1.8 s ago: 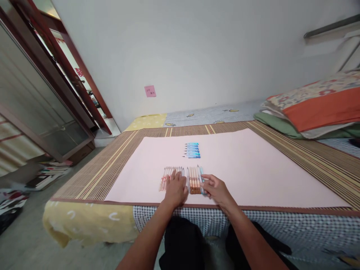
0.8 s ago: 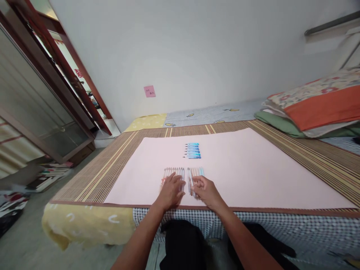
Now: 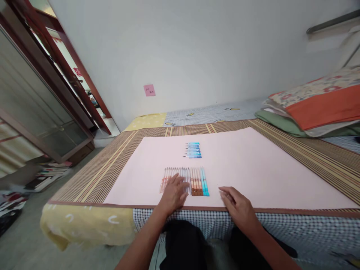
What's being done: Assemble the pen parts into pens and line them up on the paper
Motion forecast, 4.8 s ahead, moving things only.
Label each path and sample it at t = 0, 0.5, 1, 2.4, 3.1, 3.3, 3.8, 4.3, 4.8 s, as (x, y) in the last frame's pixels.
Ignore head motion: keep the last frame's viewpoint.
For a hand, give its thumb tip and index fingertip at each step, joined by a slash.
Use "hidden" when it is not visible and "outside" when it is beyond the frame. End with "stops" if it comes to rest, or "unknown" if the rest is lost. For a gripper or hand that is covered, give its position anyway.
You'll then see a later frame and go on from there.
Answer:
left hand: (185, 194)/(189, 185) (191, 195)/(193, 182) (174, 192)/(177, 187) (218, 244)/(223, 228) (203, 241)/(209, 236) (201, 237)/(207, 233) (185, 167)/(186, 168) (182, 164)/(185, 164) (187, 168)/(191, 169)
right hand: (223, 194)/(220, 191) (228, 202)/(224, 198) (228, 201)/(224, 198) (228, 202)/(224, 199) (199, 182)/(196, 168) (199, 172)/(198, 163) (203, 166)/(200, 164) (190, 200)/(188, 185) (193, 194)/(189, 190)

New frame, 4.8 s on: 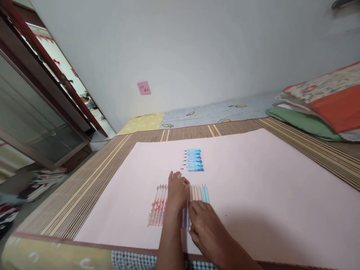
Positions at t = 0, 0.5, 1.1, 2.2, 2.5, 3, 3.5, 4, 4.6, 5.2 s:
peach pen barrel: (191, 193) (191, 193) (195, 189) (184, 186) (185, 185) (179, 181) (193, 181) (204, 181) (207, 182) (201, 185)
peach pen top with brown end: hidden hidden (196, 208) (189, 205) (188, 207) (189, 201) (215, 179) (231, 178) (235, 180) (235, 177)
left hand: (185, 185)/(190, 186) (181, 176)/(183, 176) (180, 174)/(181, 177) (185, 172)/(188, 177) (185, 172)/(189, 177) (177, 171)/(180, 174) (199, 181)/(198, 179) (212, 183)/(207, 178) (214, 181)/(210, 183) (209, 176)/(210, 194)
right hand: (193, 226)/(187, 220) (188, 227)/(188, 224) (201, 211)/(200, 216) (189, 213)/(186, 197) (189, 221)/(185, 202) (189, 212)/(187, 198) (224, 179)/(220, 177) stops

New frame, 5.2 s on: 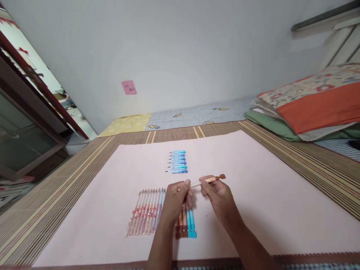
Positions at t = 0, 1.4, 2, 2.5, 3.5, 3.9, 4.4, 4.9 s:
peach pen barrel: (184, 187) (180, 184) (183, 181) (180, 177) (178, 174) stops
peach pen top with brown end: (215, 178) (220, 176) (223, 177) (222, 175) (234, 174) (233, 172) (228, 168) (228, 165)
white pen refill: (196, 185) (197, 180) (206, 177) (205, 180) stops
left hand: (190, 179)/(192, 196) (187, 180)/(183, 186) (182, 181)/(178, 181) (177, 173)/(178, 181) (172, 176)/(175, 179) (172, 175)/(174, 179) stops
right hand: (202, 180)/(200, 181) (210, 174)/(207, 176) (211, 173)/(211, 176) (211, 174)/(213, 177) (229, 174)/(228, 181) (229, 175)/(228, 180) (234, 174)/(234, 172) unknown

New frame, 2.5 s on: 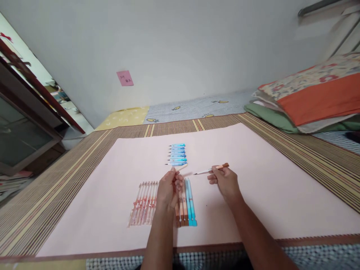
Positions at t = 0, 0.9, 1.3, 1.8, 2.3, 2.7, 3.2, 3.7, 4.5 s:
peach pen barrel: (180, 170) (177, 167) (177, 167) (177, 168) (175, 166) (174, 166) (173, 166) (169, 165) (159, 176)
peach pen top with brown end: (221, 167) (232, 166) (231, 164) (226, 160) (226, 157) (226, 155) (220, 161) (222, 161) (218, 157)
left hand: (177, 165)/(178, 173) (172, 168)/(175, 171) (172, 168)/(174, 171) (172, 168)/(173, 171) (172, 168)/(171, 170) (170, 168)/(170, 169) (169, 165)/(171, 170) (167, 166)/(170, 170) (160, 168)/(161, 178)
right hand: (210, 166)/(212, 169) (228, 166)/(227, 173) (228, 166)/(227, 172) (233, 166)/(233, 164) unknown

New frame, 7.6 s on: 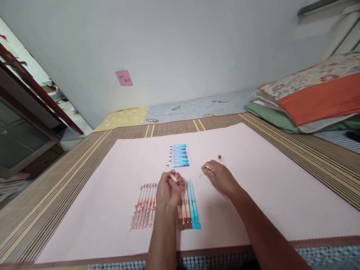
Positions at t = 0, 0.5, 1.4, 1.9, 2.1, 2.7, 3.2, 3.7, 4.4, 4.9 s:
peach pen barrel: (173, 178) (177, 184) (175, 174) (173, 173) (174, 173) (174, 173) (163, 173) (161, 180) stops
white pen refill: (208, 169) (202, 172) (200, 173) (197, 166) (196, 166) (195, 167) (185, 171) (181, 169) (178, 180) (178, 180)
left hand: (174, 171)/(172, 173) (182, 170)/(180, 174) (183, 168)/(182, 175) (184, 168)/(180, 175) (184, 168)/(181, 175) (184, 168)/(181, 175) (173, 166)/(170, 173) (155, 171)/(156, 172) (150, 173)/(151, 168) (151, 172)/(152, 167)
right hand: (205, 168)/(203, 173) (201, 175)/(201, 178) (209, 157)/(200, 166) (210, 157)/(200, 163) (210, 157)/(201, 163) (208, 158)/(199, 164) (190, 172)/(186, 178) (191, 173)/(188, 179) (183, 181)/(182, 190) (183, 183)/(184, 192)

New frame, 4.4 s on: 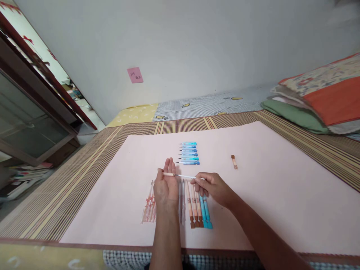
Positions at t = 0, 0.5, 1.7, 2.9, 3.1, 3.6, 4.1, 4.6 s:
peach pen barrel: (168, 174) (169, 174) (201, 170) (188, 165) (188, 165) (189, 165) (191, 165) (192, 167)
peach pen top with brown end: (234, 161) (234, 161) (234, 161) (234, 159) (239, 154) (237, 157) (230, 154) (229, 156)
white pen refill: (190, 177) (190, 177) (208, 170) (196, 161) (196, 160) (197, 160) (198, 161) (203, 164)
left hand: (161, 168)/(161, 163) (161, 168)/(163, 163) (199, 165)/(203, 165) (185, 165)/(188, 164) (185, 165)/(188, 164) (186, 166)/(188, 164) (187, 165)/(189, 164) (191, 166)/(193, 166)
right hand: (194, 178)/(194, 187) (195, 180)/(196, 189) (209, 163)/(201, 161) (233, 163)/(239, 166) (231, 159)/(233, 162) (231, 163)/(235, 167) (228, 155)/(228, 153) (224, 157)/(227, 157)

